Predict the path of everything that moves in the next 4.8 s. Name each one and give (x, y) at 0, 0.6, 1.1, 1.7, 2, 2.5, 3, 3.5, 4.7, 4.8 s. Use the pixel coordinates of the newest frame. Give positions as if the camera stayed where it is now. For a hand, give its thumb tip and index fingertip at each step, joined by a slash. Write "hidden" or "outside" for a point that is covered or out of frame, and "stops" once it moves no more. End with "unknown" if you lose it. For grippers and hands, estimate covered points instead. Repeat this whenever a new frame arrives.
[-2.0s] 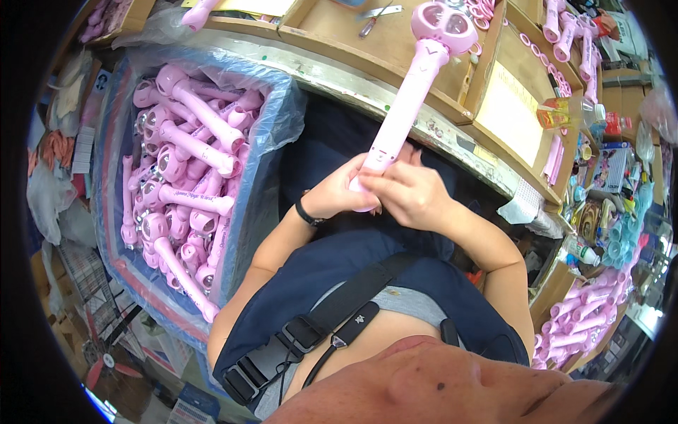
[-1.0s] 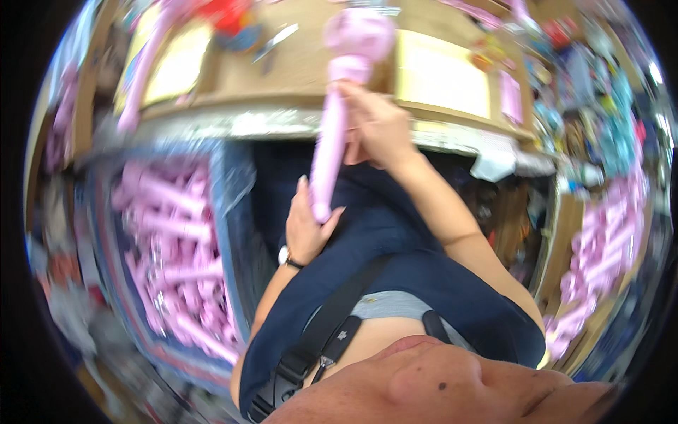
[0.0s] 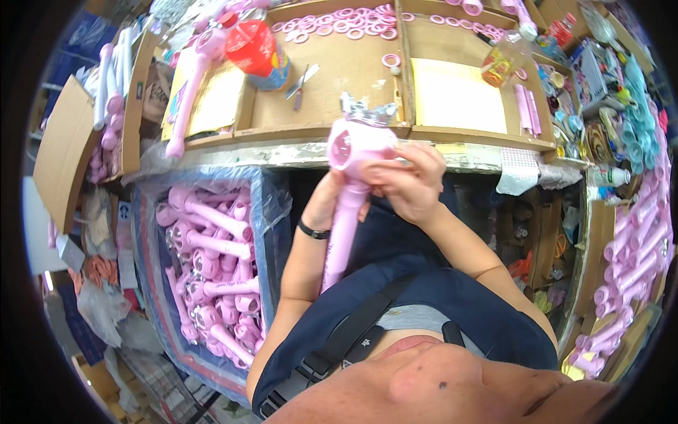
pink toy wand with silver crown: (351, 199) (350, 198) (349, 210) (350, 214) (351, 205) (349, 209) (348, 209) (335, 207) (317, 161) (314, 160)
salmon-orange cloth: (377, 182) (383, 177) (388, 173) (391, 196) (367, 157) (394, 191) (373, 169) (384, 188) (377, 108) (377, 108)
left hand: (326, 170)/(371, 174) (366, 179)/(340, 145) (322, 162)/(382, 169) (313, 168)/(384, 178) (335, 167)/(354, 151) (318, 173)/(373, 164) (348, 170)/(337, 141) (350, 199)/(311, 151) (317, 158)/(312, 141) (305, 159)/(309, 139)
right hand: (377, 187)/(378, 172) (376, 148)/(361, 139) (372, 193)/(360, 172) (390, 149)/(371, 145) (359, 172)/(350, 159) (396, 149)/(377, 136) (351, 179)/(337, 162) (389, 141)/(378, 119) (357, 225)/(363, 195) (358, 225)/(363, 196)

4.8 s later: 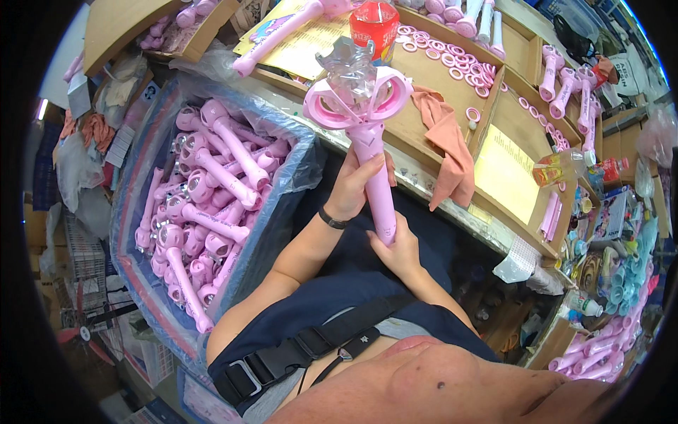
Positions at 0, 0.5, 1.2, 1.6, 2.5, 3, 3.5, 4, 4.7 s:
pink toy wand with silver crown: (371, 157) (376, 172) (376, 166) (378, 163) (312, 171) (332, 163) (345, 170) (346, 176) (328, 171)
salmon-orange cloth: (449, 147) (449, 147) (449, 147) (449, 147) (421, 132) (424, 116) stops
small screwdriver: (387, 91) (387, 91) (387, 91) (387, 91) (387, 91) (436, 152) (405, 162) (415, 177) (362, 169)
left hand: (373, 153)/(382, 137) (356, 117)/(338, 89) (344, 122)/(319, 101) (341, 121)/(318, 100) (277, 129)/(327, 128) (302, 126)/(340, 127) (323, 131)/(355, 132) (346, 149)/(344, 130) (299, 137)/(330, 129)
right hand: (369, 234)/(388, 211) (380, 265)/(377, 245) (396, 239)/(409, 211) (398, 239)/(413, 210) (412, 97)/(414, 91) (412, 153)/(434, 137) (396, 169)/(414, 156) (418, 184)/(427, 184) (395, 206)/(413, 169)

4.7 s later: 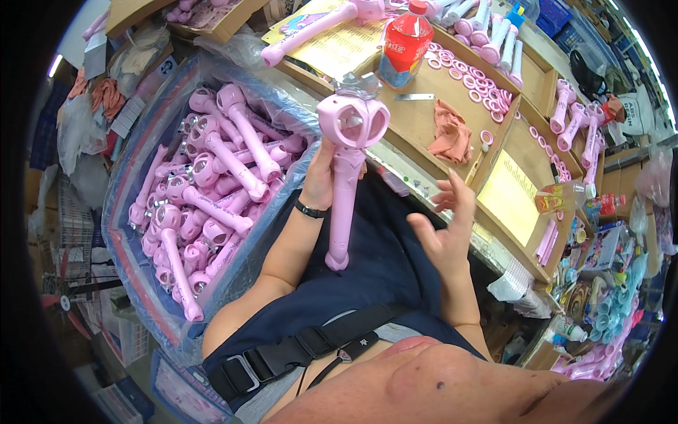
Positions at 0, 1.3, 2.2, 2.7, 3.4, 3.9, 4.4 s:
pink toy wand with silver crown: (346, 173) (351, 171) (355, 168) (363, 169) (362, 185) (365, 186) (351, 180)
small screwdriver: (386, 175) hidden (379, 208) (420, 176) (435, 175) (439, 191) (455, 205)
left hand: (323, 135)/(353, 132) (283, 138)/(360, 119) (314, 123)/(362, 108) (334, 122)/(373, 121) (396, 171)/(348, 108) (390, 175)/(360, 120) (355, 151)/(364, 139)
right hand: (412, 215)/(435, 181) (349, 254)/(363, 225) (379, 239)/(385, 217) (426, 192)/(433, 179) (447, 180)/(445, 179) (453, 197)/(450, 189) (469, 215)/(467, 208)

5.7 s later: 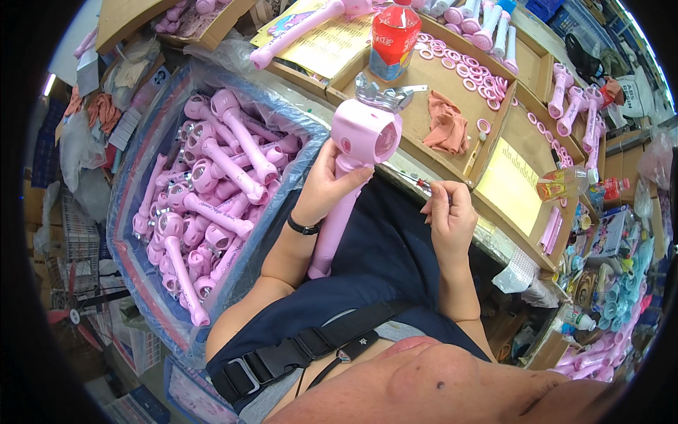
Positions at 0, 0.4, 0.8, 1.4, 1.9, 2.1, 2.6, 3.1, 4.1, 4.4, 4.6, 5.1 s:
pink toy wand with silver crown: (349, 187) (348, 183) (320, 179) (330, 175) (344, 172) (354, 179) (332, 164) (353, 156) (345, 162) (351, 165) stops
small screwdriver: (422, 184) (419, 184) (441, 202) (425, 128) (458, 124) (433, 86) (334, 217) (347, 213) (376, 206) (413, 181) (408, 186) (415, 188)
left hand: (368, 170)/(358, 140) (364, 166)/(358, 139) (327, 172)/(332, 155) (338, 183)/(348, 152) (353, 182)/(363, 154) (364, 187)/(369, 164) (260, 127)/(323, 98) (360, 160)/(362, 134) (307, 133)/(356, 120) (311, 133)/(366, 127) (313, 137)/(363, 123) (336, 163)/(356, 138)
right hand: (430, 187)/(432, 190) (428, 194)/(430, 187) (450, 211)/(446, 198) (433, 136)/(430, 125) (467, 130)/(459, 118) (416, 118)/(430, 95) (352, 258)/(356, 228) unknown

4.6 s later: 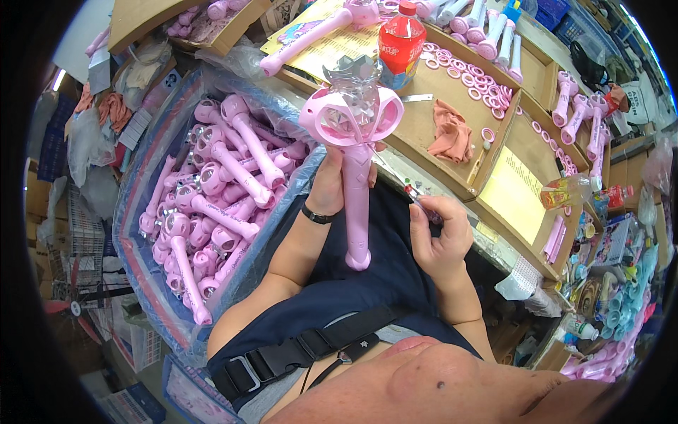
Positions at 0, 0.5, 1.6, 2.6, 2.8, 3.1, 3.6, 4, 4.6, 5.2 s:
pink toy wand with silver crown: (356, 172) (355, 176) (350, 172) (364, 167) (368, 168) (355, 176) (372, 170) (355, 179) (331, 184) (332, 179)
small screwdriver: (410, 192) (417, 194) (378, 202) (357, 212) (367, 213) (387, 214) (417, 215) (396, 214) (434, 145) (434, 145)
left hand: (319, 143)/(369, 131) (341, 169)/(361, 145) (305, 149)/(354, 128) (352, 145)/(370, 127) (374, 170)/(378, 142) (303, 133)/(358, 112) (346, 131)/(317, 108) (310, 147)/(344, 122) (291, 153)/(343, 147) (280, 153)/(330, 137)
right hand: (409, 206)/(424, 199) (416, 205)/(429, 194) (365, 246)/(376, 213) (363, 253)/(374, 235) (365, 252)/(376, 233) (370, 263)/(377, 237) (400, 245)/(412, 220) (381, 255)/(395, 225) (506, 152)/(513, 148) (503, 162)/(510, 151)

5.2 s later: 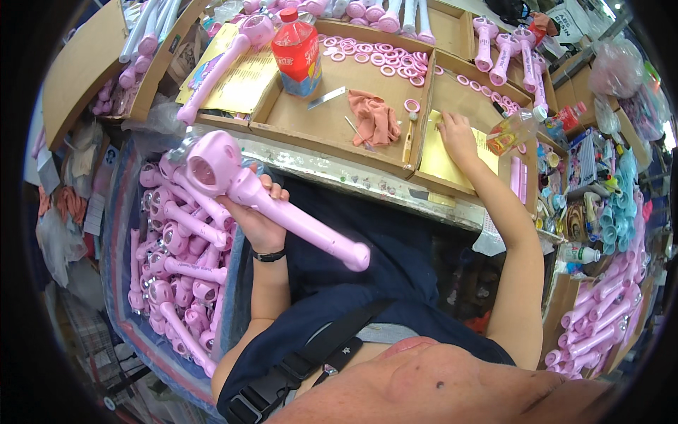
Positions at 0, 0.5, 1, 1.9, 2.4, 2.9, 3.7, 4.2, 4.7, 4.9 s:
pink toy wand with silver crown: (269, 205) (263, 204) (266, 203) (269, 203) (268, 204) (271, 203) (267, 204) (315, 188) (320, 194) (319, 193)
clear sticker with black text: hidden hidden hidden (439, 123) (445, 123) (443, 126) hidden hidden (383, 182) (381, 182)
left hand: (215, 197)/(254, 165) (205, 226)/(219, 176) (211, 221)/(225, 173) (212, 216)/(229, 173) (211, 218)/(229, 175) (212, 217)/(230, 175) (204, 225)/(218, 177) (272, 216)/(273, 168) (275, 218)/(285, 173) (273, 216)/(286, 174)
right hand: (439, 126)/(443, 112) (440, 126)/(443, 113) (441, 126)/(440, 112) (440, 129)/(451, 114) (439, 128)/(448, 115) (439, 128)/(445, 121) (515, 149)/(524, 146) (474, 203)/(477, 201) (401, 188)/(404, 186) (401, 188)/(405, 185)

